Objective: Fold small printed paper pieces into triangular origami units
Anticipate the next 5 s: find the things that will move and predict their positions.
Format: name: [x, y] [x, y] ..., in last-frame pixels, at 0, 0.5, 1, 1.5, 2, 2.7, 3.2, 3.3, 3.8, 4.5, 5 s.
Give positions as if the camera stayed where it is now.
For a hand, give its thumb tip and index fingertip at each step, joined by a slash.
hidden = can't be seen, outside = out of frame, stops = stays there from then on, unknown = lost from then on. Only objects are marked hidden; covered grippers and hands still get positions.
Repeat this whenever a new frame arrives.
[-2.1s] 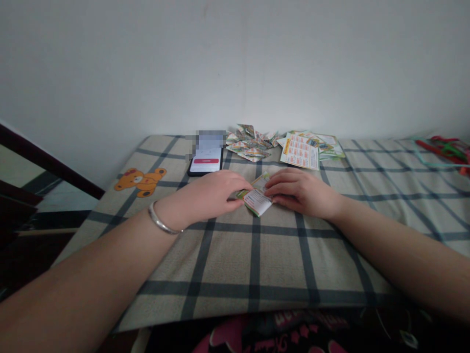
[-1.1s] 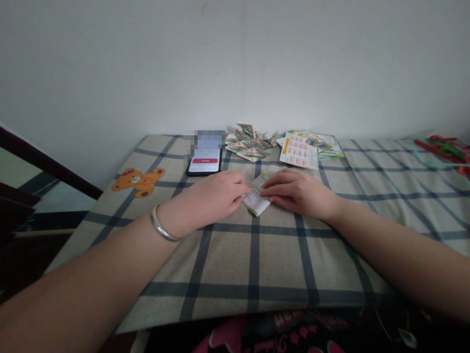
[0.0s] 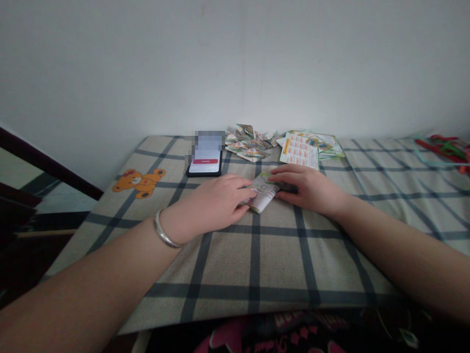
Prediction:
left hand: [247, 205]/[256, 197] [249, 205]/[256, 196] [249, 204]/[256, 196] [254, 211]/[254, 195] [257, 212]/[253, 194] [259, 210]/[259, 187] [260, 211]/[259, 185] [260, 210]/[259, 185] [256, 199]/[246, 186] [246, 193]/[248, 186] [245, 182]/[254, 176]
right hand: [277, 194]/[268, 182] [277, 190]/[266, 184] [279, 189]/[265, 183] [274, 193]/[265, 185] [271, 187]/[273, 181] [269, 193]/[274, 186] [270, 191]/[274, 185] [271, 190]/[273, 183] [270, 191]/[272, 186] [268, 193]/[271, 189] [270, 188]/[269, 183]

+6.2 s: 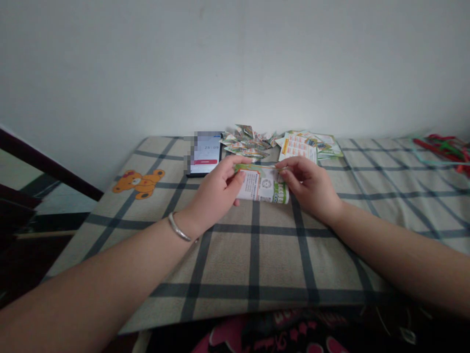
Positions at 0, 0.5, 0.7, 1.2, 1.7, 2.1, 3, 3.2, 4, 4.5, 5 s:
left hand: [245, 176]/[251, 163] [243, 175]/[251, 166] [244, 175]/[251, 166] [239, 171]/[247, 164] [246, 178]/[254, 167] [243, 177]/[254, 167] [246, 176]/[253, 168] [247, 177]/[252, 168] [243, 184]/[246, 182] [243, 185]/[246, 183] [246, 191]/[251, 188]
right hand: [280, 174]/[275, 170] [276, 178]/[274, 169] [276, 178]/[274, 170] [276, 179]/[282, 170] [274, 176]/[281, 171] [274, 176]/[285, 173] [274, 179]/[286, 172] [273, 179]/[285, 170] [272, 184]/[272, 179] [271, 186]/[272, 183] [271, 185]/[269, 184]

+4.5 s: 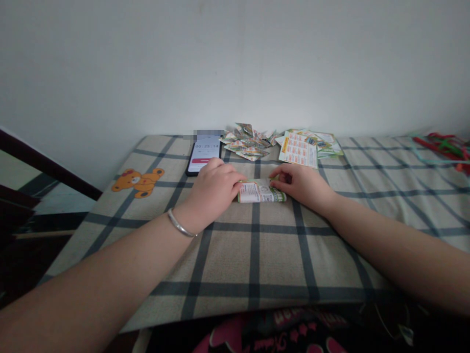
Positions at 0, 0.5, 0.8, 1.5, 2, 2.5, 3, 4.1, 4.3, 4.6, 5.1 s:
left hand: [243, 184]/[246, 182] [246, 190]/[251, 187] [241, 191]/[252, 192] [239, 212]/[259, 200] [242, 213]/[261, 206] [243, 213]/[257, 208] [242, 212]/[259, 208] [238, 208]/[250, 211] [238, 207]/[250, 212] [238, 206]/[251, 212] [237, 205]/[245, 213]
right hand: [271, 184]/[272, 181] [271, 184]/[269, 182] [273, 184]/[270, 184] [276, 183]/[270, 182] [275, 183]/[272, 181] [268, 207]/[263, 206] [269, 206]/[264, 203] [276, 209]/[268, 212] [278, 208]/[270, 213] [283, 208]/[275, 212] [289, 208]/[282, 213]

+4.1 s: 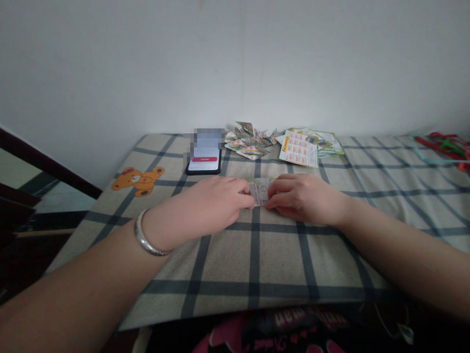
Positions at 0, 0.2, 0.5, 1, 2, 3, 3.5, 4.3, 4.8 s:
folded green and white printed paper: [261, 192] [261, 192] [261, 193] [262, 193] [263, 193] [265, 187] stops
left hand: [237, 208]/[249, 211] [237, 206]/[250, 212] [237, 205]/[250, 212] [236, 205]/[244, 213] [252, 202]/[256, 175] [252, 180]/[254, 177] [252, 179]/[250, 174] [251, 175]/[250, 173] [253, 175]/[248, 169]
right hand: [276, 209]/[268, 212] [278, 208]/[270, 213] [283, 208]/[275, 212] [289, 208]/[282, 213] [276, 198]/[272, 178] [282, 179]/[278, 175] [284, 178]/[275, 171] stops

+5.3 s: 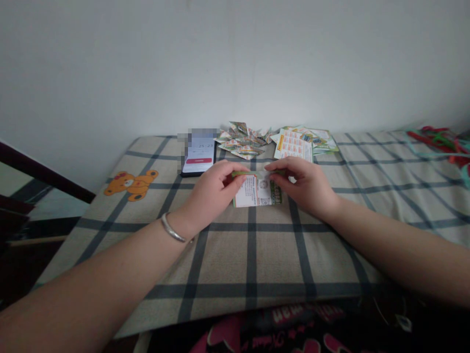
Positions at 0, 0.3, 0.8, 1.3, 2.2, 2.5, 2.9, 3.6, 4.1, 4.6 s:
folded green and white printed paper: [257, 188] [255, 187] [256, 185] [256, 195] [260, 199] [259, 199] [258, 199] [257, 200] [256, 200] [253, 200]
left hand: [246, 178]/[249, 173] [245, 178]/[253, 164] [244, 177]/[256, 166] [247, 181]/[255, 178] [243, 188]/[249, 187] [244, 189]/[247, 189] [244, 191]/[244, 190] [242, 201]/[243, 201] [240, 210]/[244, 201] [239, 211]/[243, 203]
right hand: [272, 177]/[265, 171] [270, 177]/[266, 164] [271, 173]/[269, 160] [267, 179]/[265, 173] [273, 183]/[267, 183] [271, 184]/[266, 185] [270, 184]/[266, 185] [260, 198]/[259, 190] [258, 204]/[260, 191] [258, 208]/[253, 206]

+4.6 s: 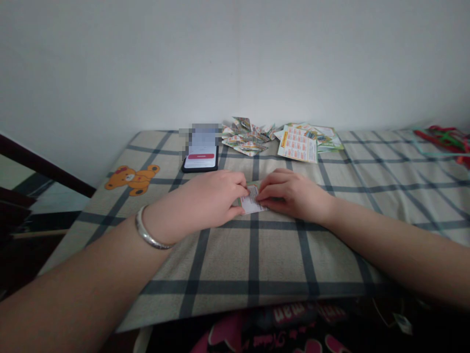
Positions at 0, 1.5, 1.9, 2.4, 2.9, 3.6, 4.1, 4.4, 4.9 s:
folded green and white printed paper: [258, 197] [261, 195] [262, 195] [263, 194] [265, 192] [263, 184] [266, 188] [267, 189] [272, 192]
right hand: [263, 205]/[257, 203] [276, 212]/[266, 217] [299, 201]/[288, 215] [301, 199]/[293, 213] [293, 196]/[281, 197] [282, 198]/[269, 198] [282, 207]/[273, 207] [280, 210]/[273, 208] [291, 202]/[283, 203]

